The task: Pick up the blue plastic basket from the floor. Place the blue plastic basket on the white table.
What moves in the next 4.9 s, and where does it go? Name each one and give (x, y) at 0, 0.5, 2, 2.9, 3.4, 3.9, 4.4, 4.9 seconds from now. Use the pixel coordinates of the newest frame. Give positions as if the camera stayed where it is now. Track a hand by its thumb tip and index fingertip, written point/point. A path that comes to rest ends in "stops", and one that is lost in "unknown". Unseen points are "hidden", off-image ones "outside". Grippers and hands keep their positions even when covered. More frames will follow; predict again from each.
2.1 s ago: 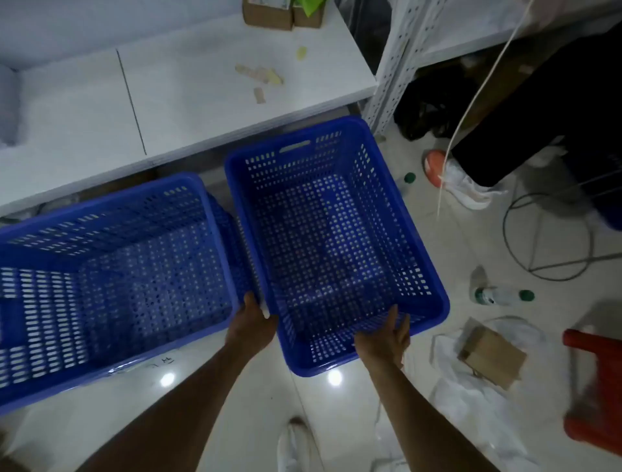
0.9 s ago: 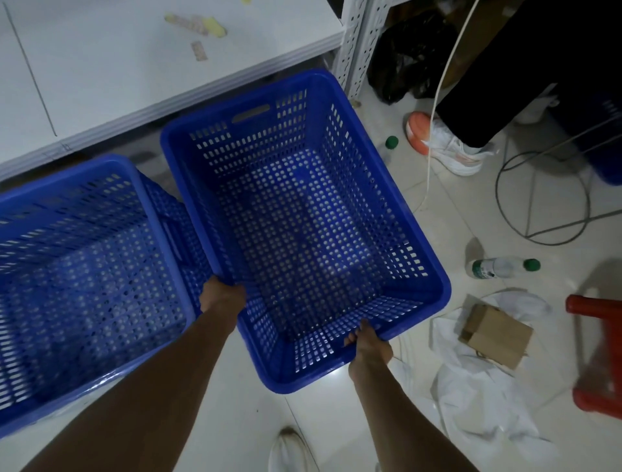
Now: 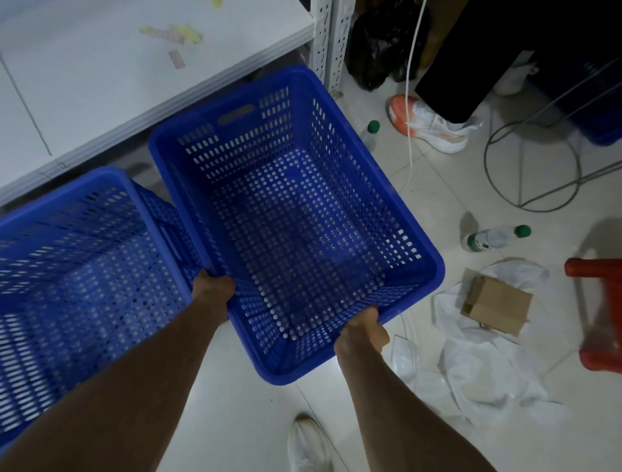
blue plastic basket: (294, 226) (298, 229) (73, 161) outside outside outside outside outside
left hand: (230, 283)/(213, 272) (227, 286)/(202, 276) outside outside outside outside outside outside
right hand: (349, 299)/(356, 307) (376, 312)/(375, 324) (303, 284)/(310, 311) outside outside outside outside outside

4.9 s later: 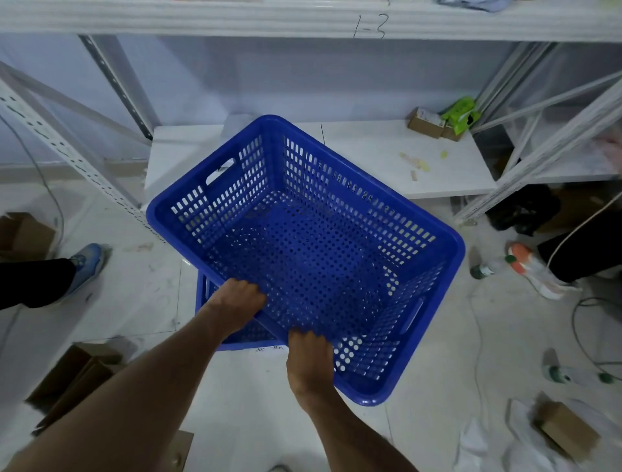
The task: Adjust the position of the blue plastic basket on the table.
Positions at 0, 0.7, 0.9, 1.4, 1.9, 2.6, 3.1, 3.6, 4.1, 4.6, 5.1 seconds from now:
blue plastic basket: (305, 258) (286, 240) (281, 242) (285, 241) (290, 246) (293, 250) (294, 250) (289, 254) (297, 251) stops
left hand: (251, 304)/(259, 297) (257, 312)/(265, 315) (261, 318)/(272, 321) (278, 320)/(288, 326) (288, 326)/(299, 329) (284, 334)/(295, 332) (249, 336)/(255, 336) (248, 340)/(253, 339) (254, 339)/(260, 341) (252, 343)/(261, 338) (252, 344)/(261, 339)
right hand: (295, 374)/(295, 363) (348, 364)/(335, 346) (362, 353)/(345, 335) (376, 341)/(364, 331) (382, 333)/(370, 330) (379, 339)/(367, 333) (358, 350)/(342, 345) (357, 355)/(340, 348) (366, 347)/(349, 344) (361, 329)/(349, 334) (358, 330)/(347, 335)

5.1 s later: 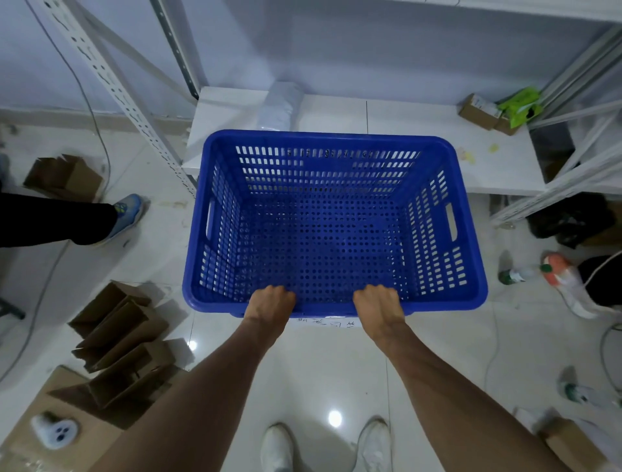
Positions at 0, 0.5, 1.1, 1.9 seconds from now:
left hand: (276, 304)/(284, 301) (264, 306)/(272, 305) (264, 300)/(273, 297) (266, 295)/(272, 295)
right hand: (379, 309)/(367, 311) (370, 316)/(358, 320) (364, 309)/(355, 309) (360, 300)/(352, 306)

